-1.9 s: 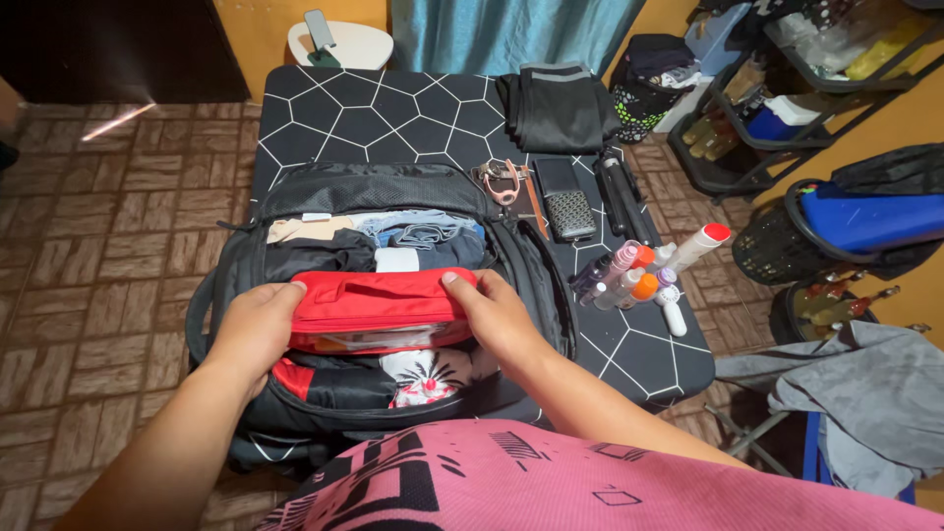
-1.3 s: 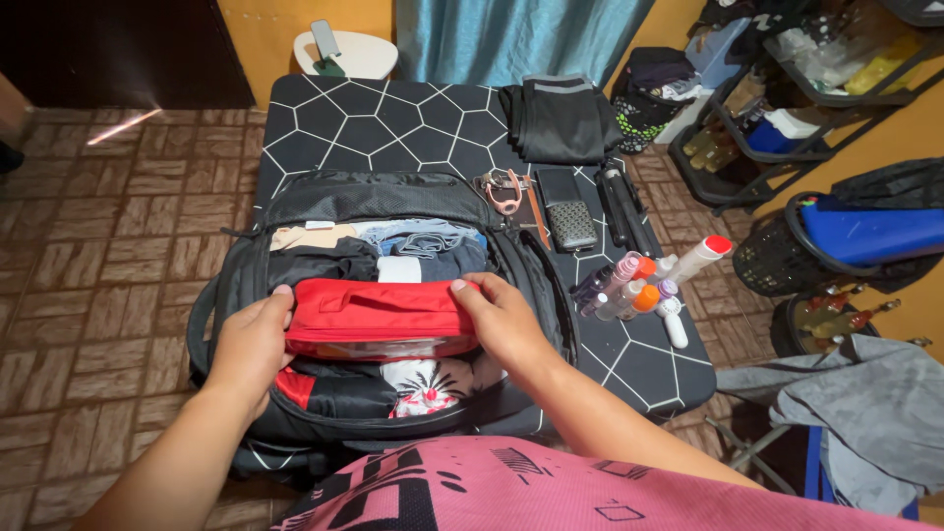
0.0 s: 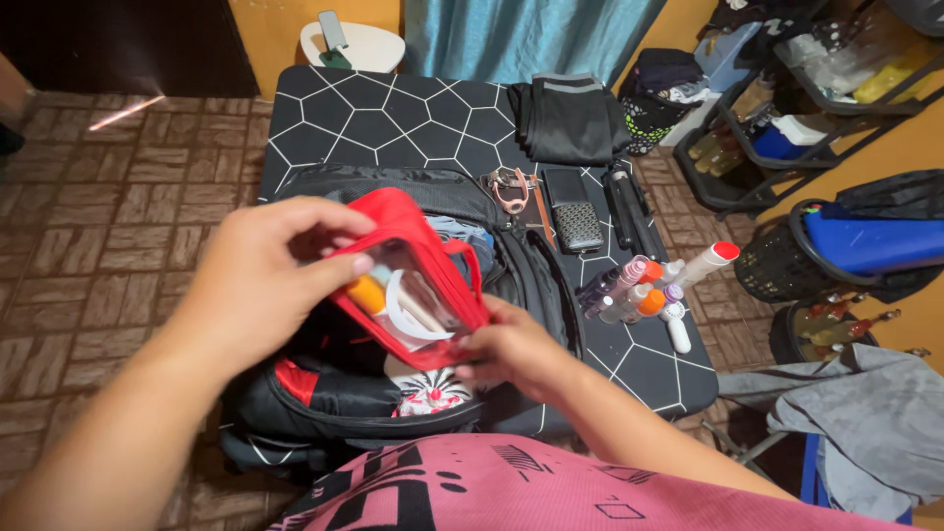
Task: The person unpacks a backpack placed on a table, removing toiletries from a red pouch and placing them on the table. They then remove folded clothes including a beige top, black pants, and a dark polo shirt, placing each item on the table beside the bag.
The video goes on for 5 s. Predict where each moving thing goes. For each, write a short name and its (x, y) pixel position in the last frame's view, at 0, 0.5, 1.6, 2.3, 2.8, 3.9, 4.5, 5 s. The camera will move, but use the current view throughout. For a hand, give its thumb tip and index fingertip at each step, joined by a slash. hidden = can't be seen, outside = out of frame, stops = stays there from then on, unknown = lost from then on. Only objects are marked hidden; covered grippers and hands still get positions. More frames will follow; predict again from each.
red toiletry pouch with clear lid: (401, 280) (366, 282) (423, 302) (421, 323) (428, 310) (422, 301) (423, 302) (386, 298)
left hand: (360, 266)/(361, 238) (291, 265)/(317, 221) (405, 275)/(390, 201) (413, 271)/(353, 199) (418, 267)/(335, 180) (411, 255)/(391, 244) (433, 263)/(406, 243) (361, 264)/(337, 246)
right hand: (465, 342)/(452, 308) (460, 361)/(453, 339) (512, 292)/(506, 312) (385, 257)/(392, 243) (400, 276)/(407, 244) (404, 207)/(400, 207) (408, 220)/(403, 222) (452, 220)/(449, 219)

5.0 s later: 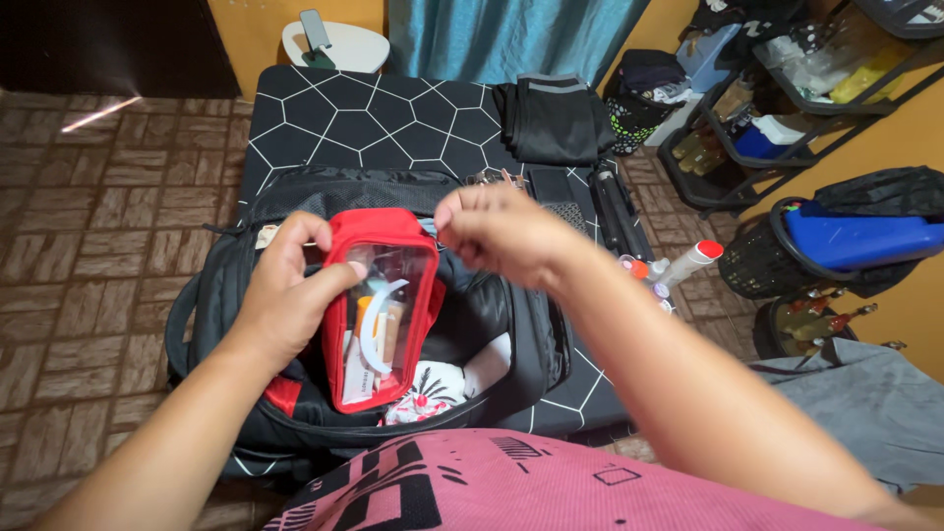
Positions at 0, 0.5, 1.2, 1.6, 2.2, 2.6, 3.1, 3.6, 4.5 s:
red toiletry pouch with clear lid: (381, 307) (357, 315) (393, 299) (381, 316) (369, 352) (377, 349) (351, 343) (341, 343) (384, 346)
slim pink-beige cosmetic tube: hidden hidden hidden hidden hidden hidden (377, 343) (375, 342) (561, 279)
left hand: (355, 272)/(330, 254) (369, 268)/(393, 228) (312, 308)/(302, 309) (323, 365)/(319, 332) (381, 398)/(365, 379) (372, 384)/(356, 369) (362, 434)/(351, 407) (352, 429)/(359, 403) (374, 403)/(364, 386)
right hand: (447, 227)/(444, 226) (412, 284)/(415, 277) (469, 255)/(471, 259) (490, 295)/(491, 288) (476, 336)/(472, 335) (472, 416)/(464, 409) (391, 329)/(383, 310) (389, 337)/(392, 320) (573, 293)/(565, 278)

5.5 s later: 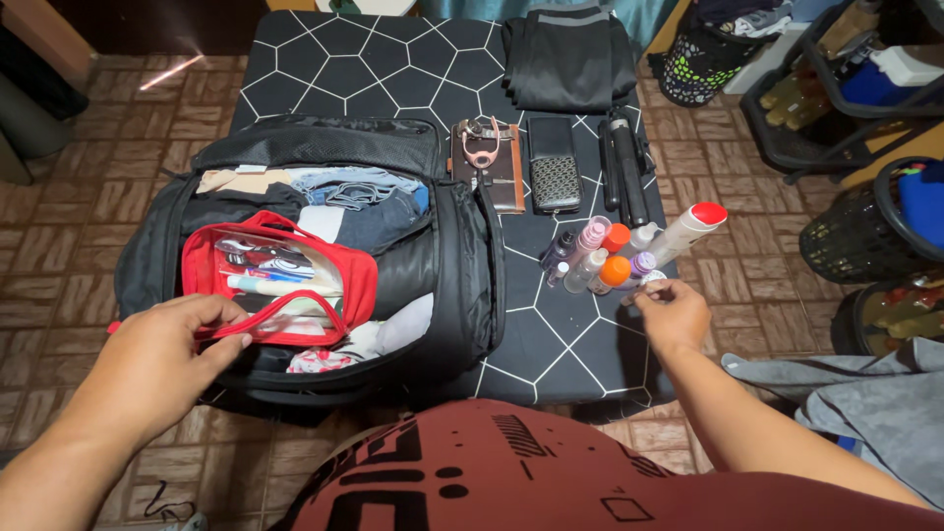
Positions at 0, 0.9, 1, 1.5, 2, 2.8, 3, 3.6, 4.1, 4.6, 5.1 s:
red toiletry pouch with clear lid: (277, 283) (260, 282) (229, 287) (213, 290) (249, 282) (272, 278) (270, 276) (271, 278) (272, 278) (276, 283) (280, 275)
slim pink-beige cosmetic tube: (643, 292) (635, 285) (635, 285) (635, 285) (635, 285) (635, 285) (635, 285) (635, 285) (635, 285) (640, 286) (601, 312)
white tube with light blue cap: (273, 288) (273, 288) (273, 288) (261, 285) (511, 265) (561, 336) (561, 336) (558, 331) (556, 336) (554, 326) (554, 326)
left hand: (250, 337)/(240, 332) (223, 354)/(237, 330) (210, 368)/(234, 336) (201, 377)/(230, 347) (221, 354)/(236, 329) (239, 347)/(243, 323) (239, 345)/(245, 315) (240, 348)/(245, 321) (241, 343)/(248, 330) (246, 345)/(248, 327) (252, 340)/(255, 317)
right hand: (639, 295)/(649, 291) (442, 287)/(444, 281) (279, 295)/(280, 276) (256, 292)/(279, 277) (514, 288)/(506, 287) (573, 349)/(584, 351) (625, 298)/(666, 290) (546, 361)/(578, 348) (573, 358)/(572, 361) (644, 285)/(662, 274) (602, 343)/(608, 331)

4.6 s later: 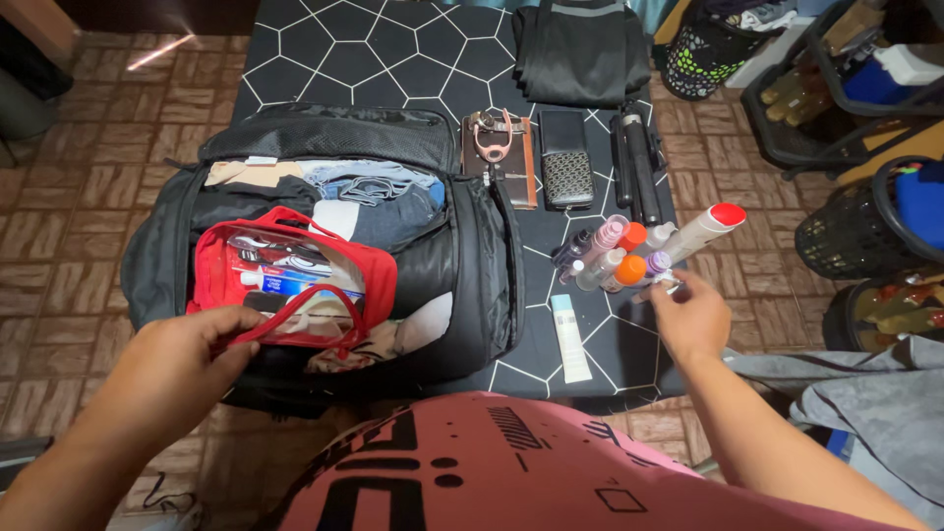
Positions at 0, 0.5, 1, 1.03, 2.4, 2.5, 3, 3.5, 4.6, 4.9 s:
red toiletry pouch with clear lid: (292, 283) (296, 275) (292, 288) (292, 288) (283, 306) (271, 298) (267, 268) stops
slim pink-beige cosmetic tube: (653, 291) (614, 316) (592, 326) (588, 326) hidden hidden hidden hidden (607, 331) (607, 331)
pale green bottle with dark cap: (295, 307) (295, 307) (295, 307) (295, 307) (287, 308) (283, 302) (328, 168) (592, 230) (666, 235) (640, 291)
left hand: (261, 347)/(263, 328) (268, 342)/(270, 317) (265, 349)/(265, 330) (264, 350)/(264, 331) (248, 331)/(271, 278) (240, 330)/(268, 284) (273, 149)/(292, 110) (586, 175)/(593, 165) (676, 190)/(671, 200) (659, 283)/(683, 259)
right hand: (656, 289)/(673, 279) (613, 346)/(618, 334) (591, 351)/(598, 338) (588, 351)/(596, 338) (303, 344)/(326, 297) (290, 326)/(310, 284) (353, 227)/(353, 206) (646, 261)/(590, 257) (699, 271)/(655, 266) (618, 327)/(612, 293)

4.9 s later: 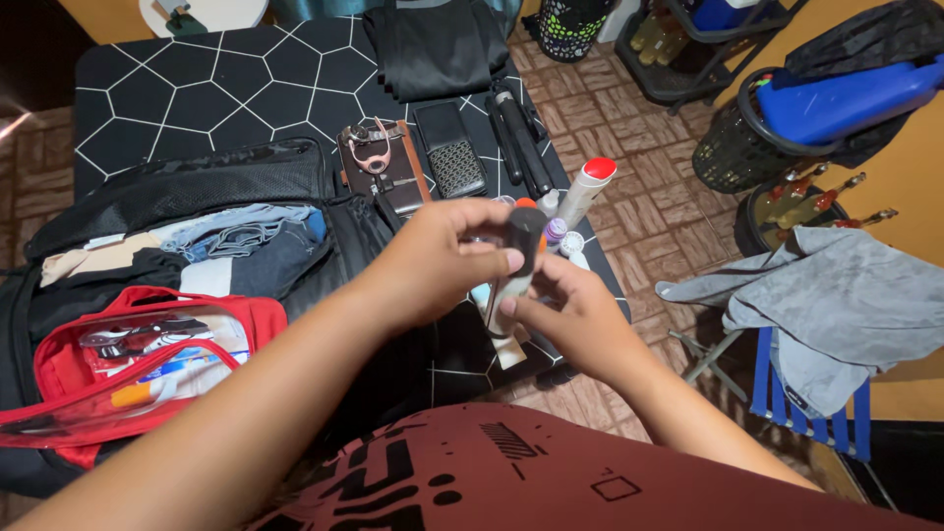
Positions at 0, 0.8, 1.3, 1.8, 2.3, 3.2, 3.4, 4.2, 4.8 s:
red toiletry pouch with clear lid: (155, 369) (155, 369) (155, 369) (155, 369) (159, 356) (174, 345) stops
pale green bottle with dark cap: (516, 265) (451, 226) (454, 234) (465, 235) stops
white tube with orange cap: (159, 388) (159, 388) (159, 388) (159, 388) (159, 388) (106, 376) (98, 327) (560, 318) (540, 305)
left hand: (518, 256)/(538, 227) (454, 238)/(449, 206) (454, 249)/(449, 208) (395, 212)/(386, 191) (145, 416)/(130, 381) (92, 403)/(86, 370) (39, 355)/(54, 318) (387, 258)/(391, 218) (274, 314)/(254, 302)
right hand: (506, 304)/(497, 273) (559, 303)/(557, 288) (574, 309)/(570, 297) (528, 301)/(524, 291) (159, 350)/(150, 338) (127, 399)/(134, 361) (130, 333)/(137, 275) (579, 332)/(562, 323) (547, 320)/(554, 316)

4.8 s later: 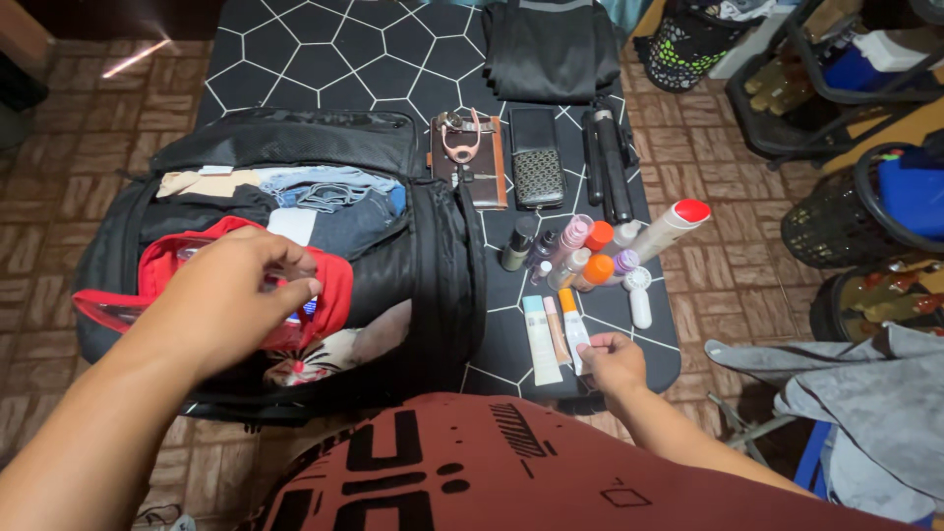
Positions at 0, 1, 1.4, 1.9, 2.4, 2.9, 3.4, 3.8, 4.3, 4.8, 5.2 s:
red toiletry pouch with clear lid: (236, 288) (208, 306) (182, 311) (201, 305) (229, 302) (229, 302) (229, 302) (229, 302) (229, 302) (179, 299) (195, 311)
toothbrush blister pack: (207, 270) (207, 270) (202, 273) (209, 280) (237, 145) (528, 306) (516, 351) (507, 327) (512, 335) hidden hidden
left hand: (324, 287)/(306, 270) (170, 360)/(142, 242) (160, 366)/(138, 230) (150, 342)/(142, 243) (180, 198)/(203, 159) (503, 337)/(504, 300) (408, 364)/(438, 294) (415, 375)/(426, 340) (177, 218)/(189, 231) (160, 398)/(183, 347) (122, 412)/(169, 361)
right hand: (581, 347)/(588, 345) (204, 297)/(183, 268) (230, 286)/(208, 246) (224, 293)/(213, 270) (239, 150)/(258, 113) (559, 368)/(557, 343) (530, 374)/(527, 368) (523, 350)/(525, 354) (537, 331)/(544, 341) (228, 302)/(234, 279) (256, 315)/(249, 270)

